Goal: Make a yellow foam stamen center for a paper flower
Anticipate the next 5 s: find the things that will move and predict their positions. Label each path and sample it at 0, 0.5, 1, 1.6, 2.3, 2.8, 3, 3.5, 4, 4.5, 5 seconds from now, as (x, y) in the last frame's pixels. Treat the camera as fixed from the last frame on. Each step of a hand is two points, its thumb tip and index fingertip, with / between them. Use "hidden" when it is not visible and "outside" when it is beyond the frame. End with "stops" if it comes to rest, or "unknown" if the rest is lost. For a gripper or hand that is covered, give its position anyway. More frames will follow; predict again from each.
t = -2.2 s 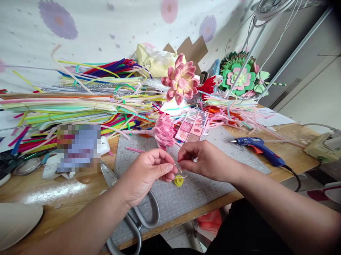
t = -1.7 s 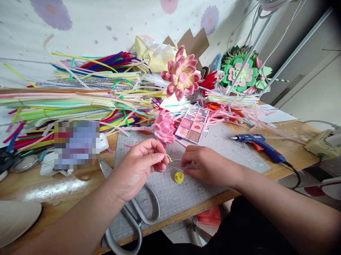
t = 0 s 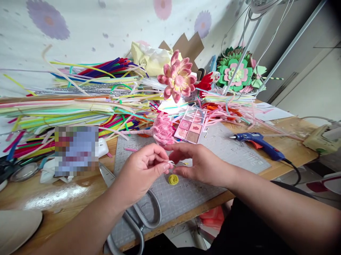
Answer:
bunch of white stamens with yellow tips: (172, 163) (171, 160) (148, 140) (162, 151) (166, 166) (165, 167) (164, 168) (164, 170) (168, 165) (170, 165) (171, 163)
left hand: (172, 163)/(169, 160) (168, 160)/(165, 160) (144, 139)/(139, 138) (158, 147)/(160, 147) (168, 157)/(171, 162) (170, 157)/(172, 159) (170, 157)/(172, 159) (170, 157)/(172, 159) (170, 160)/(173, 161) (172, 164)/(170, 163) (171, 162)/(169, 162)
right hand: (173, 172)/(163, 152) (180, 164)/(171, 156) (197, 152)/(195, 150) (178, 162)/(179, 163) (177, 165)/(179, 168) (170, 167)/(174, 171) (167, 168)/(176, 170) (170, 172)/(174, 176) (178, 162)/(177, 166) (179, 160)/(178, 165) (175, 163)/(175, 164)

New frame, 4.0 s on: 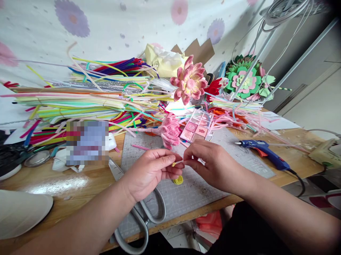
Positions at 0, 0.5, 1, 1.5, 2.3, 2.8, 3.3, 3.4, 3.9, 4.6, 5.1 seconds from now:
bunch of white stamens with yellow tips: (176, 163) (179, 163) (180, 162) (175, 163) (176, 162) (184, 158) (182, 164) (189, 166) (186, 169) (184, 170) (182, 169)
left hand: (180, 158)/(182, 160) (181, 162)/(179, 161) (181, 161)/(179, 160) (180, 158)/(176, 159) (173, 154)/(174, 154) (177, 157)/(178, 155) (181, 163)/(184, 162) (186, 164)/(188, 165) (187, 168)/(186, 174) (186, 166)/(186, 171) (180, 167)/(181, 172)
right hand: (186, 161)/(186, 165) (188, 159)/(187, 164) (184, 162)/(183, 163) (188, 160)/(185, 164) (201, 141)/(206, 144) (194, 153)/(198, 155) (198, 157)/(200, 160) (197, 162)/(196, 165) (192, 171)/(186, 166) (189, 164)/(187, 167) (188, 170)/(187, 172)

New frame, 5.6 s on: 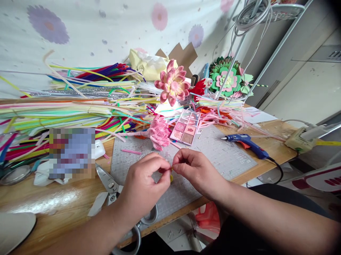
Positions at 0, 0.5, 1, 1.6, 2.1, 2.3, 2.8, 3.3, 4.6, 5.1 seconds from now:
bunch of white stamens with yellow tips: (172, 169) (171, 168) (165, 167) (165, 165) (164, 168) (166, 168) (169, 169) stops
blue hot glue gun: (246, 142) (246, 142) (244, 141) (250, 136) (219, 165) (215, 164) (217, 166) (217, 164) (235, 144) (235, 144)
left hand: (167, 169)/(172, 175) (170, 167)/(171, 171) (167, 161)/(168, 167) (165, 161)/(166, 166) (166, 165)/(166, 170) (167, 167)/(167, 172) (167, 169)/(168, 174) stops
right hand: (174, 167)/(175, 169) (171, 164)/(173, 168) (253, 144)/(256, 149) (246, 153)/(248, 150) (207, 181)/(212, 178) (204, 178)/(209, 179) (206, 177)/(218, 181) (208, 178)/(221, 181) (171, 172)/(170, 171) (173, 169)/(172, 171)

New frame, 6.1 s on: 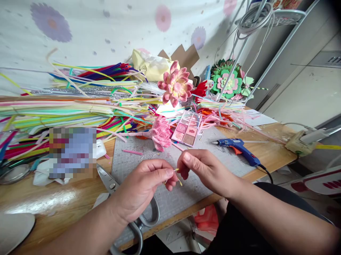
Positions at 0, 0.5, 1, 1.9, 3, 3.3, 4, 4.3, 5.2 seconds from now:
bunch of white stamens with yellow tips: (177, 174) (173, 171) (175, 165) (176, 170) (176, 174) (176, 172) (176, 171) (178, 172) (161, 149)
left hand: (175, 171)/(178, 177) (175, 168)/(178, 176) (173, 165)/(176, 164) (176, 168)/(169, 164) (175, 173)/(173, 180) (176, 171)/(175, 180) (178, 172)/(176, 179) (178, 176)/(176, 182) (160, 151)/(162, 154)
right hand: (180, 156)/(182, 177) (174, 168)/(179, 170) (178, 162)/(183, 164) (174, 184)/(170, 161) (182, 181)/(179, 170) (171, 184)/(174, 173) (180, 170)/(179, 173) (183, 170)/(179, 174) (203, 136)/(201, 138)

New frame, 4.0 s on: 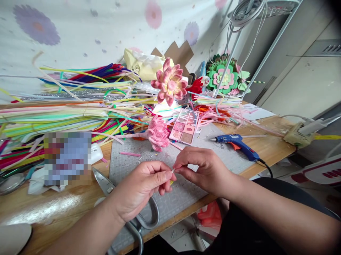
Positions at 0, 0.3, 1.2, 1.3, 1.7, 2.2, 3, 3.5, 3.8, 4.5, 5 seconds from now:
bunch of white stamens with yellow tips: (173, 172) (174, 172) (157, 150) (155, 150) (159, 154) (165, 158) (160, 152) (157, 153) (158, 154) (166, 159) (157, 155)
left hand: (175, 173)/(173, 180) (175, 177)/(174, 183) (156, 152)/(158, 155) (155, 152)/(157, 154) (159, 156)/(159, 155) (166, 163)/(166, 168) (158, 154)/(159, 160) (161, 155)/(162, 156) (161, 154)/(163, 154) (167, 161)/(170, 167) (160, 155)/(161, 158)
right hand: (177, 171)/(176, 174) (180, 170)/(176, 175) (200, 134)/(199, 136) (199, 132)/(199, 134) (160, 154)/(168, 156) (168, 146)/(174, 148) (194, 144)/(193, 148) (192, 149)/(191, 148) (172, 159)/(173, 156) (173, 152)/(172, 150) (188, 147)/(184, 142)

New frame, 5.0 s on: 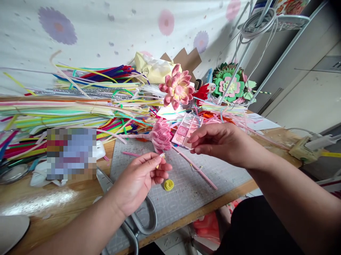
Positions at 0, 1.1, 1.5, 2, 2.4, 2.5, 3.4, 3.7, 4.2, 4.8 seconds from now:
bunch of white stamens with yellow tips: (160, 158) (168, 163) (159, 153) (160, 158) (165, 165) (165, 166) (169, 168) (168, 165) (168, 166) (175, 167)
left hand: (163, 158)/(164, 161) (168, 163)/(165, 174) (160, 154)/(160, 159) (163, 157)/(164, 160) (166, 162)/(166, 165) (167, 162)/(166, 165) (171, 167)/(167, 178) (170, 166)/(167, 177) (170, 166)/(169, 174) (171, 169)/(169, 176)
right hand: (193, 153)/(188, 147) (201, 165)/(198, 165) (196, 158)/(197, 160) (167, 166)/(170, 167) (175, 173)/(172, 176) (175, 182)/(172, 186) (179, 164)/(176, 165) (174, 173)/(173, 170) (173, 169)/(172, 169) (194, 158)/(193, 161)

